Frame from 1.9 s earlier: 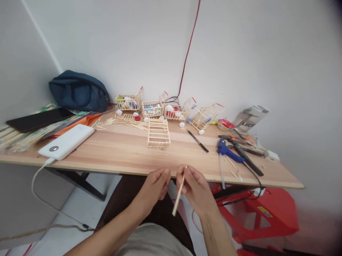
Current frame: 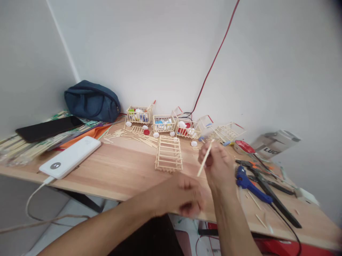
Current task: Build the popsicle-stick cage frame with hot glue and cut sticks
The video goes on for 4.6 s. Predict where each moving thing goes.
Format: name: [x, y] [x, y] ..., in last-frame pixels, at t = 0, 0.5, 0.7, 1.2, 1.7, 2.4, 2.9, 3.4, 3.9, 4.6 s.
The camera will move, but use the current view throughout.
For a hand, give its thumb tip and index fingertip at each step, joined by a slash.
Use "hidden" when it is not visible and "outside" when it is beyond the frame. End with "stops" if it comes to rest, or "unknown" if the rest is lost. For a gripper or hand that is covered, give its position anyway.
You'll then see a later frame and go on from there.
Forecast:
thin wooden stick: [205, 159] [185, 157] [177, 150] [168, 149] [165, 149] [166, 150] [167, 149] [164, 149] [164, 152] [168, 153]
left hand: [208, 195]/[199, 210] [175, 165]/[167, 172] [159, 139]/[161, 137] [172, 150]/[167, 153] [164, 146]/[161, 153] [157, 146]/[159, 146] [161, 143]/[162, 142] [169, 147]/[165, 144] [170, 148]/[166, 148] [173, 149]/[174, 152]
right hand: [213, 141]/[207, 149] [185, 138]/[185, 147] [176, 133]/[177, 141] [170, 130]/[169, 136] [166, 132]/[170, 137] [164, 133]/[169, 140] [166, 131]/[172, 138] [168, 132]/[165, 137] [171, 138]/[169, 145] [174, 137]/[173, 146]

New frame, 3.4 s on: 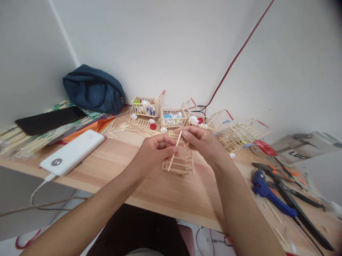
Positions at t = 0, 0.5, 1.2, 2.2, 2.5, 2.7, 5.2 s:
thin wooden stick: [175, 151] [175, 155] [181, 159] [186, 169] [187, 167] [189, 171] [117, 111]
left hand: [182, 150]/[176, 145] [183, 153]/[177, 151] [189, 156]/[188, 158] [193, 162]/[194, 168] [194, 163]/[192, 171] [195, 165]/[195, 172] [126, 117]/[125, 117]
right hand: [181, 132]/[176, 135] [184, 139]/[181, 147] [188, 139]/[187, 150] [199, 149]/[193, 156] [198, 150]/[192, 155] [199, 151]/[192, 159] [209, 158]/[206, 159]

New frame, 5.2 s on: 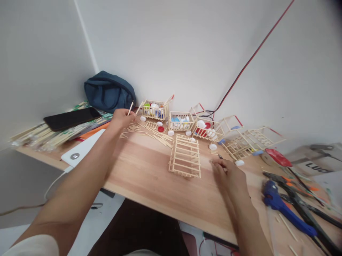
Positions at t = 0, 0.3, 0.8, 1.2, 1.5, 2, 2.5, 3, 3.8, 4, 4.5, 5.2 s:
thin wooden stick: [129, 113] [139, 128] [180, 165] [183, 174] [190, 183] [186, 204] [185, 206] [188, 197] [192, 187] [197, 192] [199, 190] [196, 179]
thin wooden stick: [137, 112] [153, 125] [193, 162] [197, 176] [204, 187] [201, 203] [189, 200] [202, 198] [206, 192] [211, 192] [216, 195] [209, 197]
left hand: [136, 118]/[135, 119] [152, 134]/[148, 134] [190, 171]/[186, 177] [197, 186]/[197, 192] [207, 199]/[200, 202] [181, 202]/[181, 212] [178, 207]/[181, 214] [203, 205]/[193, 219] [214, 198]/[204, 206] [218, 200]/[207, 209] [222, 202]/[218, 209] [222, 189]/[211, 196]
right hand: [216, 163]/[213, 164] [216, 158]/[215, 160] [195, 159]/[196, 173] [202, 171]/[201, 187] [207, 180]/[206, 194] [198, 202]/[199, 226] [198, 198]/[200, 219] [210, 190]/[210, 209] [225, 184]/[214, 185] [219, 185]/[216, 196] [225, 178]/[221, 175] [210, 195]/[207, 206]

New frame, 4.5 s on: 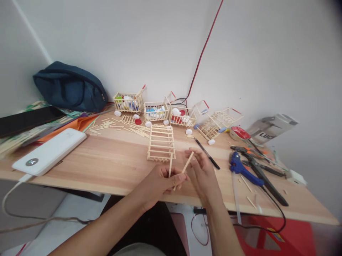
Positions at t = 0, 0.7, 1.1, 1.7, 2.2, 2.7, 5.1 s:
thin wooden stick: [170, 169] [163, 159] [160, 160] [157, 153] [159, 159] [152, 155] [118, 143]
thin wooden stick: [184, 170] [176, 172] [177, 177] [171, 173] [171, 188] [170, 178] [133, 152]
blue hot glue gun: [240, 166] [240, 166] [240, 166] [240, 166] [240, 166] [240, 166] [255, 152]
left hand: [187, 174]/[187, 182] [184, 162]/[177, 171] [177, 161]/[172, 174] [174, 157]/[172, 167] [179, 165]/[174, 177] [169, 156]/[168, 168] [136, 146]/[133, 150]
right hand: [193, 155]/[191, 154] [178, 171]/[178, 181] [177, 166]/[176, 185] [173, 180]/[178, 196] [175, 193]/[180, 210] [201, 178]/[200, 196] [246, 158]/[235, 157]

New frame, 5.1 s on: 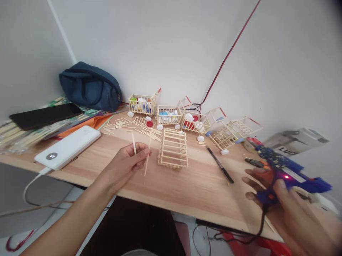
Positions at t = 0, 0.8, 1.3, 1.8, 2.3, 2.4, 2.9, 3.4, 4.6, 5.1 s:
thin wooden stick: [134, 146] [156, 128] hidden hidden hidden hidden hidden hidden hidden hidden
thin wooden stick: [148, 156] [168, 142] [135, 131] [150, 122] [167, 116] [166, 115] [167, 116] [165, 116] [160, 116] [161, 116]
blue hot glue gun: [282, 171] [238, 149] [227, 148] [220, 153] [208, 146] [208, 145] [207, 145] [204, 145] [198, 141] [194, 140]
left hand: [151, 150]/[148, 154] [173, 136]/[169, 138] [136, 138]/[137, 137] [151, 125]/[152, 128] [167, 117]/[170, 117] [165, 118]/[168, 118] [163, 119]/[167, 119] [162, 119]/[165, 119] [159, 119]/[164, 115] [158, 119]/[163, 116]
right hand: [273, 176]/[257, 173] [235, 156]/[216, 151] [232, 155]/[212, 155] [223, 160]/[206, 161] [210, 149]/[201, 159] [210, 148]/[201, 158] [208, 147]/[199, 158] [205, 148]/[197, 159] [198, 146]/[191, 158] [194, 144]/[188, 155]

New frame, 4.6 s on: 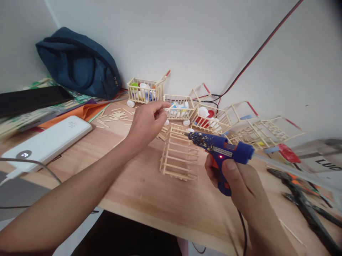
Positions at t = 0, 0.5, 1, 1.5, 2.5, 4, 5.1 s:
blue hot glue gun: [222, 152] [215, 149] [214, 149] [212, 148] [220, 149] [211, 148] [211, 149]
right hand: [222, 160]/[207, 172] [215, 155]/[202, 167] [213, 153]/[200, 167] [212, 153]/[200, 167] [218, 155]/[206, 169] [211, 152]/[199, 168] [211, 153]/[204, 175]

